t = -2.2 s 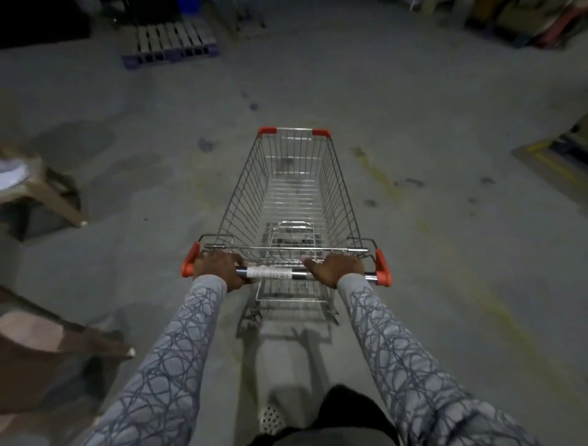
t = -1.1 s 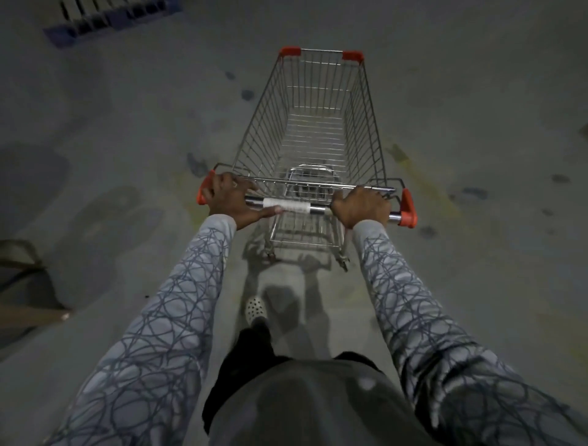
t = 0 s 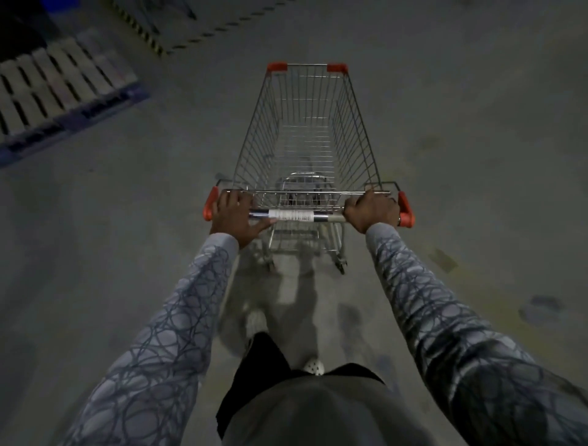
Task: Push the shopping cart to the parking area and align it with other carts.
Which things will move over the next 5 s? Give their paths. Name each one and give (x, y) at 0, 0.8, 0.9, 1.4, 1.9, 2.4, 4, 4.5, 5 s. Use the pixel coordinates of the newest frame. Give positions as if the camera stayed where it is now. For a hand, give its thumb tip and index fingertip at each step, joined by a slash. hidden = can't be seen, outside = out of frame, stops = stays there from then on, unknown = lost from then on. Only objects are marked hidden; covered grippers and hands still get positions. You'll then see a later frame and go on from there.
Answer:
wire shopping cart with white handle label and two red front corners: (306, 152) outside outside outside outside outside outside outside outside
left hand: (274, 217)/(251, 205) (232, 23)/(217, 20) (232, 10)/(216, 12) outside outside outside outside unknown
right hand: (349, 198)/(365, 206) (284, 20)/(293, 34) (281, 5)/(290, 19) outside outside outside outside unknown

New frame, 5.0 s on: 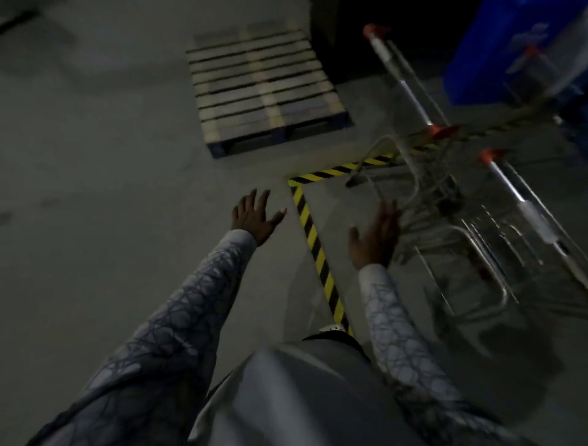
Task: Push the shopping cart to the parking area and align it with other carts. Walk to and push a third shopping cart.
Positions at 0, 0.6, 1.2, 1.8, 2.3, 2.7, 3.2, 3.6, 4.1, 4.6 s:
left hand: (284, 209)/(267, 190) outside outside outside outside outside unknown
right hand: (359, 226)/(387, 205) (43, 332)/(42, 295) outside outside outside outside outside outside unknown

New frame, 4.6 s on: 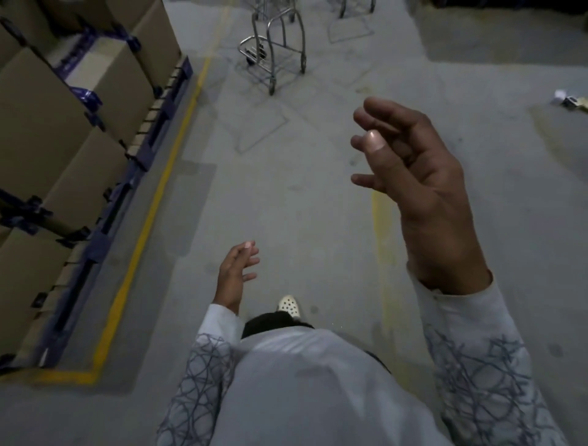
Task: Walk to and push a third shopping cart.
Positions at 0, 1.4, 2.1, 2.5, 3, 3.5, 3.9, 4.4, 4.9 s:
wire shopping cart with one red front corner: (271, 20) (271, 20) (271, 20) (271, 20) (271, 20) outside outside outside outside
left hand: (249, 247)/(256, 245) outside outside outside outside outside outside outside outside
right hand: (372, 141)/(372, 110) (301, 27)/(301, 27) outside outside outside outside outside outside outside

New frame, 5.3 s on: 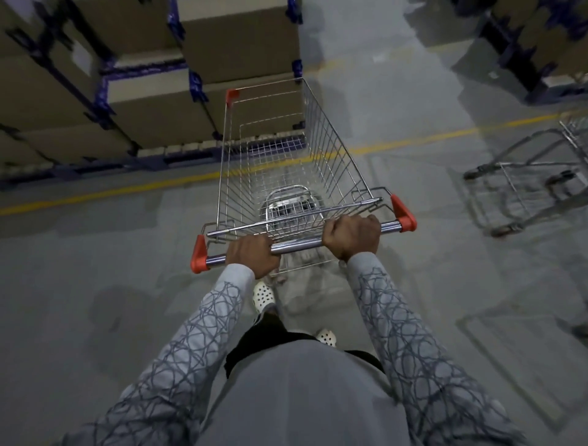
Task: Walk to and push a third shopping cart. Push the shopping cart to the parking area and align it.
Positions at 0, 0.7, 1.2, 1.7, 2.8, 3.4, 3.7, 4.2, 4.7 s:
wire shopping cart with one red front corner: (283, 170) (176, 205) (83, 266) (19, 291) outside outside outside outside outside
left hand: (275, 253)/(268, 251) (164, 299)/(157, 300) (94, 356)/(83, 364) (29, 361)/(18, 371) outside outside outside outside outside
right hand: (334, 219)/(345, 236) (204, 247)/(222, 245) (114, 294)/(138, 280) (16, 316)/(74, 291) outside outside outside outside outside

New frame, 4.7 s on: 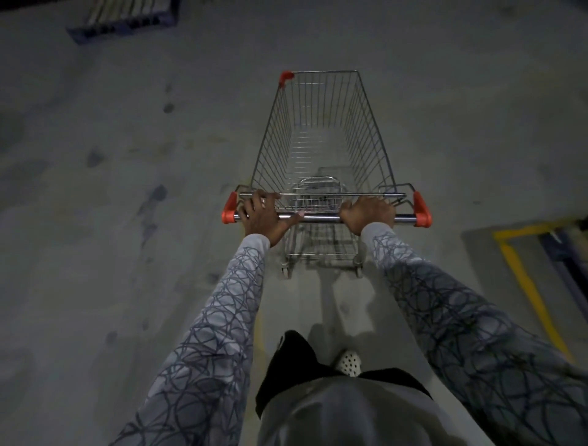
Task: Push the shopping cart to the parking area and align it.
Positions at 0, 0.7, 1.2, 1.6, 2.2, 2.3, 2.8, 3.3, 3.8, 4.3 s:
wire shopping cart with one red front corner: (322, 154) (285, 33) outside outside outside outside outside outside outside outside
left hand: (302, 213)/(277, 200) (264, 76)/(255, 76) (255, 12)/(248, 19) outside outside outside outside outside outside outside
right hand: (346, 202)/(362, 213) (296, 70)/(309, 83) (281, 6)/(292, 20) outside outside outside outside outside outside outside

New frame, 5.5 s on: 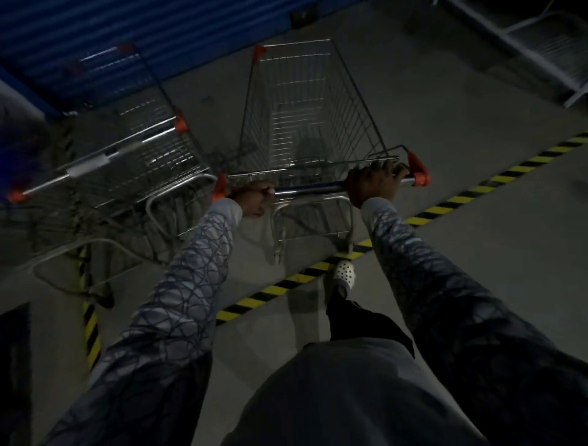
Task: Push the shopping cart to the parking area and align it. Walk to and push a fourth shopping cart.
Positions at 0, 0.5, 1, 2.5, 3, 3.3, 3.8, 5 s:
wire shopping cart with one red front corner: hidden (293, 57) (270, 25) hidden hidden hidden hidden hidden

